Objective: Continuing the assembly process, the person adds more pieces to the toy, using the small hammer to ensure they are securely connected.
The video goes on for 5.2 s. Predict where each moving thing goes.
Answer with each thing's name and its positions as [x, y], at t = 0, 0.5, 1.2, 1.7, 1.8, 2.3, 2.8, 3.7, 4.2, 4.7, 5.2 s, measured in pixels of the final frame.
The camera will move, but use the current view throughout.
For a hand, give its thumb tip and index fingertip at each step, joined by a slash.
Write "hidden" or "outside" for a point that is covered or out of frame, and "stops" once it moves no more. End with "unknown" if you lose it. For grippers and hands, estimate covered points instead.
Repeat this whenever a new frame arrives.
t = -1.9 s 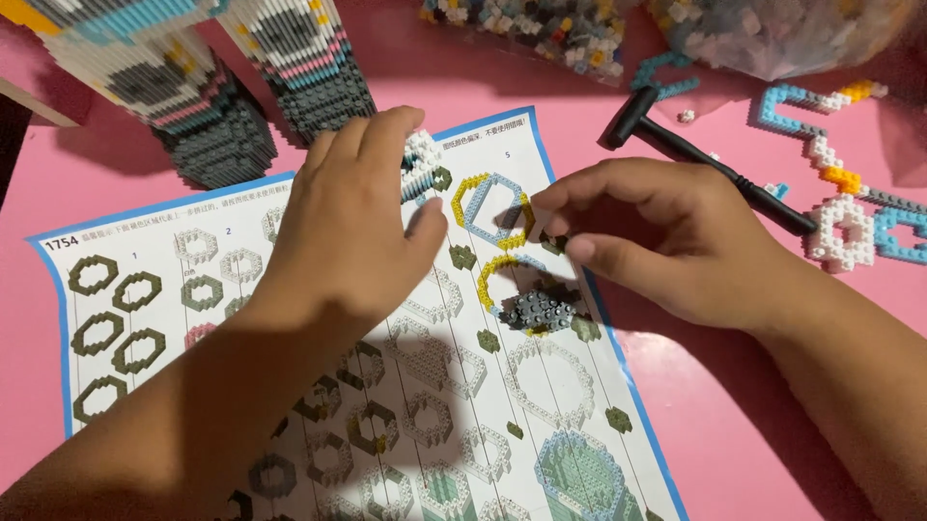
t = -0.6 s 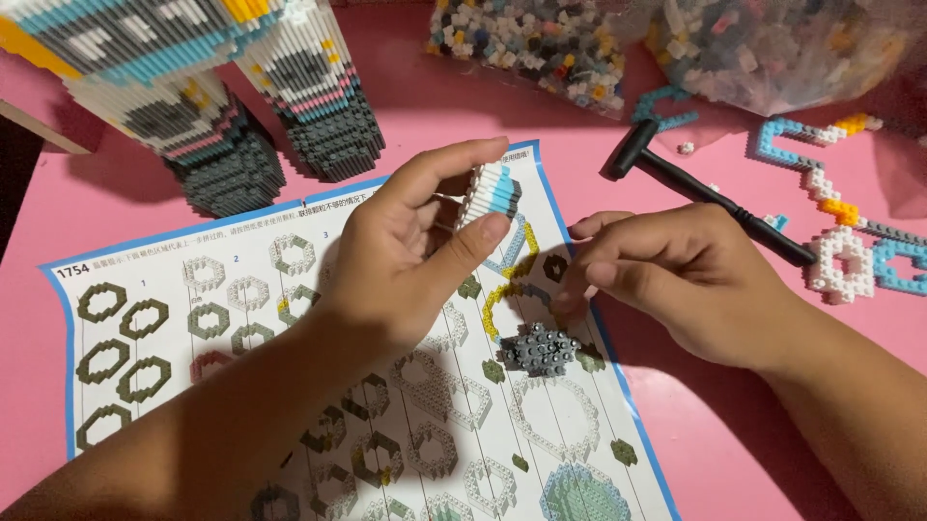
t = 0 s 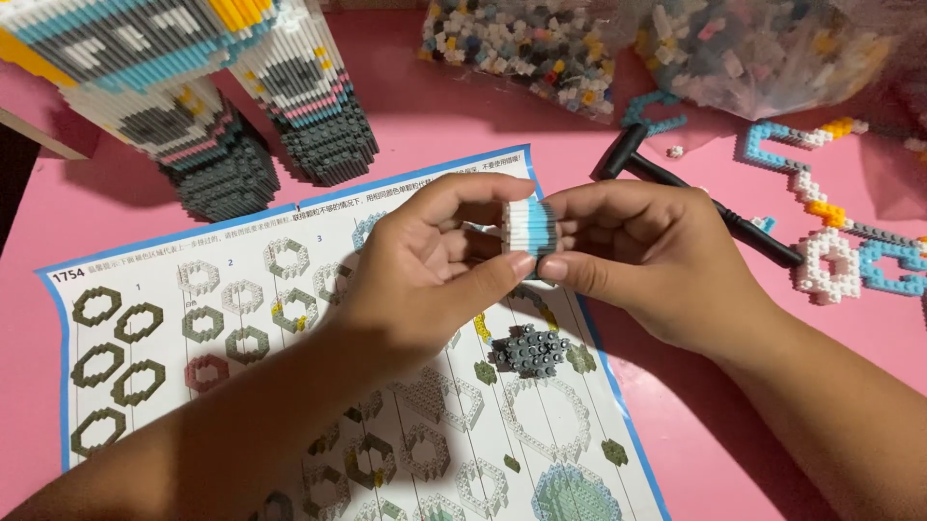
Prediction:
white and blue block ring: [526, 227] [524, 234] [498, 224] [444, 238] [448, 236] [433, 226] stops
dark gray block ring: [550, 232] [552, 238] [546, 242] [570, 242] [561, 256] [567, 214] [584, 195] [540, 254] [526, 229] [527, 231] [532, 237]
left hand: [524, 268]/[535, 199] [533, 275]/[533, 212] [505, 246]/[500, 184] [456, 247]/[470, 175] [461, 247]/[473, 166] [519, 420]/[550, 283] [519, 413]/[525, 261] [506, 263]/[521, 213] [492, 245]/[502, 202] [492, 246]/[502, 201] [496, 255]/[509, 205]
right hand: [547, 276]/[530, 218] [547, 274]/[532, 229] [554, 257]/[535, 210] [583, 273]/[557, 208] [572, 288]/[557, 227] [576, 245]/[573, 184] [594, 239]/[611, 182] [574, 294]/[582, 192] [668, 140]/[651, 152] [655, 149]/[648, 171] [581, 245]/[562, 222]

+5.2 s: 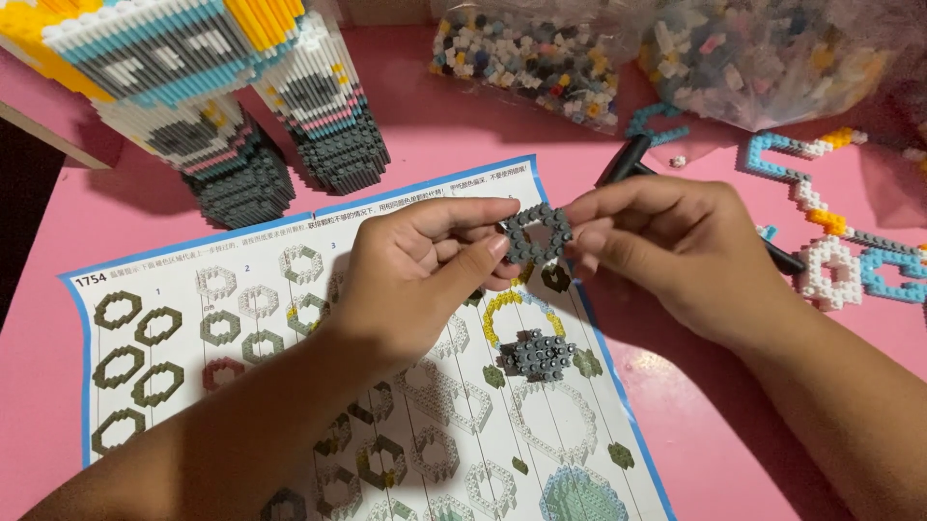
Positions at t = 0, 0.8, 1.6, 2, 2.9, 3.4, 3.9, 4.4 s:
dark gray block ring: [536, 234] [559, 243] [552, 240] [539, 219] [521, 214] [525, 220] stops
left hand: [501, 251]/[514, 204] [531, 273]/[540, 222] [529, 267]/[535, 234] [510, 245]/[512, 206] [491, 231]/[500, 189] [495, 232]/[507, 193] stops
right hand: [583, 242]/[564, 221] [561, 265]/[542, 261] [550, 257]/[538, 255] [558, 254]/[541, 235] [644, 186]/[615, 188] [635, 179]/[613, 190] stops

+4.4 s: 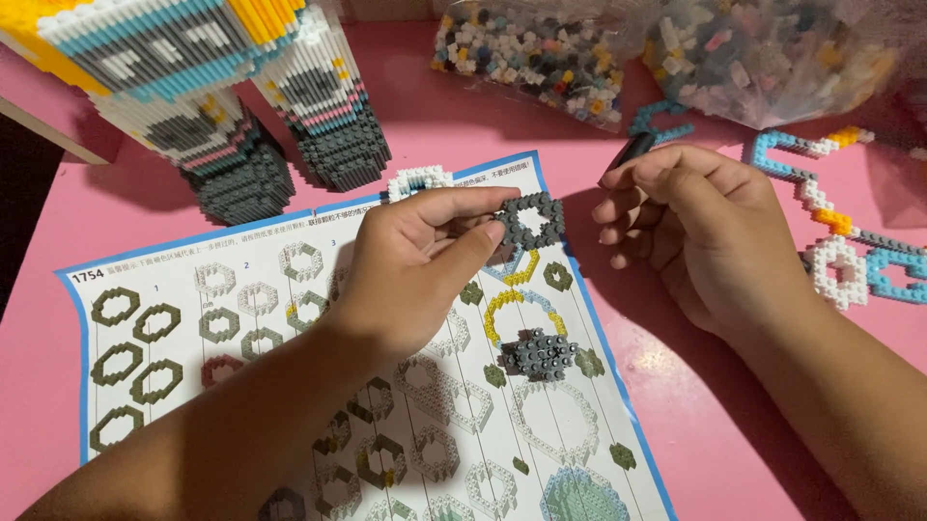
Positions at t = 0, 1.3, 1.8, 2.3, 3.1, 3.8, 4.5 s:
dark gray block ring: [530, 221] [553, 225] [660, 162] [600, 184] [547, 262] [522, 227] [521, 232]
left hand: [498, 231]/[512, 191] [516, 252]/[529, 210] [509, 243]/[529, 211] [508, 244]/[528, 214] [545, 297]/[552, 223] [520, 271]/[514, 184] [519, 274]/[509, 197]
right hand: [636, 173]/[616, 187] [592, 219]/[579, 229] [691, 152]/[682, 151] [615, 213]/[605, 136] [585, 261]/[567, 195] [652, 168]/[638, 161] [664, 163]/[649, 156]

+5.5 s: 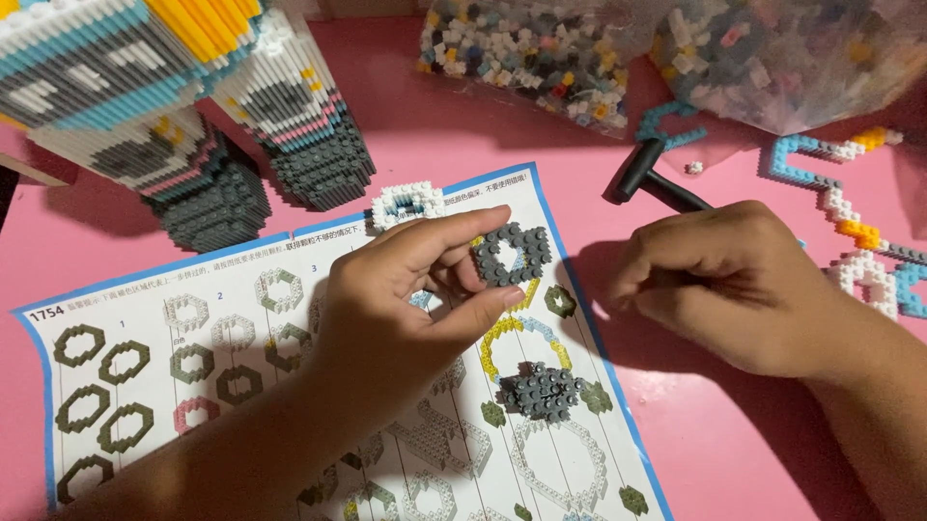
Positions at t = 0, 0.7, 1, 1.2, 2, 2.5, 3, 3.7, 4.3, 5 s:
dark gray block ring: [511, 255] [507, 257] [509, 257] [511, 260] [524, 274] [529, 278] [525, 283] [528, 278] stops
left hand: [508, 296]/[497, 217] [502, 296]/[494, 217] [505, 297]/[497, 219] [506, 299]/[499, 218] [523, 315]/[515, 234] [529, 321]/[516, 237] [533, 328]/[511, 251] [525, 318]/[517, 238] [523, 313]/[516, 231] [527, 315]/[520, 230]
right hand: [643, 289]/[618, 313] [659, 338]/[571, 328] [661, 335]/[570, 314] [657, 305]/[570, 276] [589, 316]/[570, 214] [639, 219]/[612, 193] [666, 196]/[652, 183] [586, 280]/[575, 237] [638, 193]/[630, 171] [596, 267]/[572, 227]

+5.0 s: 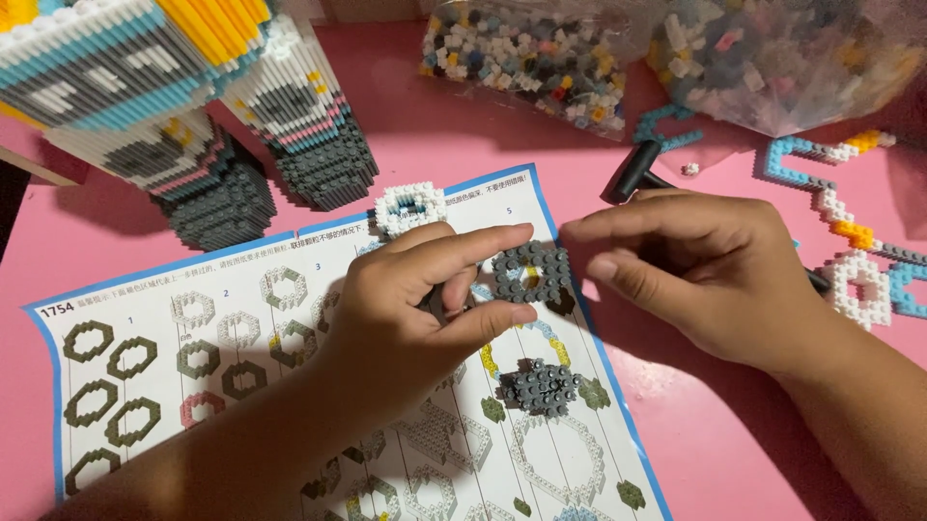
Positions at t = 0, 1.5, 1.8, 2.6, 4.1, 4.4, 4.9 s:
dark gray block ring: [530, 272] [605, 214] [603, 216] [548, 332] [548, 344] [546, 341] [544, 335]
dark gray solid block plate: [537, 386] [535, 369] [527, 346] [516, 341] [530, 357] [527, 353] [524, 347]
left hand: [528, 312]/[522, 230] [532, 405]/[537, 225] [526, 381]/[516, 206] [526, 367]/[541, 215] [510, 369]/[549, 320] [537, 397]/[551, 318] [527, 373]/[551, 309]
right hand: [596, 266]/[572, 226] [641, 197]/[634, 209] [636, 205]/[627, 215] [573, 311]/[565, 326] [713, 144]/[671, 181] [694, 148]/[662, 182] [682, 152]/[657, 189]

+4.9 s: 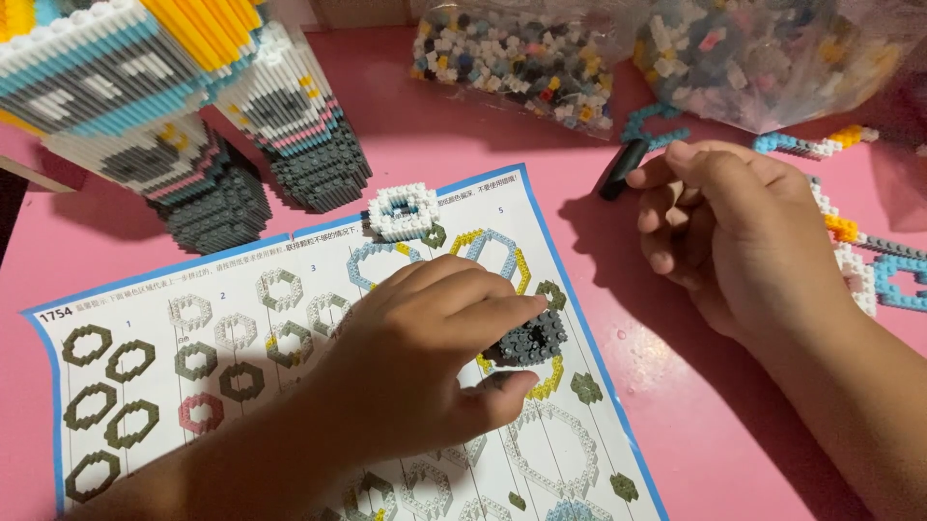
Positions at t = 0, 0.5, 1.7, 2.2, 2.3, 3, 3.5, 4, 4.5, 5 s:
dark gray block ring: [533, 334] [531, 313] [534, 324] [545, 313] [547, 313] [556, 318] [538, 326] [546, 349] [555, 330] [547, 333]
dark gray solid block plate: [514, 347] [523, 334] [531, 342] [537, 335] [539, 336] [549, 340] [532, 346] [541, 371] [554, 351] [547, 350]
left hand: [517, 372]/[539, 309] [521, 364]/[545, 293] [518, 366]/[549, 297] [541, 363]/[520, 298] [539, 362]/[523, 297] [539, 370]/[538, 298] [539, 372]/[521, 296] [558, 407]/[539, 328] [519, 368]/[519, 317] [525, 362]/[518, 323]
right hand: [666, 152]/[643, 188] [579, 321]/[569, 246] [569, 346]/[559, 304] [594, 320]/[584, 291] [596, 318]/[583, 287] [603, 329]/[592, 287] [561, 338]/[556, 295] [556, 367]/[541, 314] [558, 347]/[538, 302] [565, 362]/[545, 313]

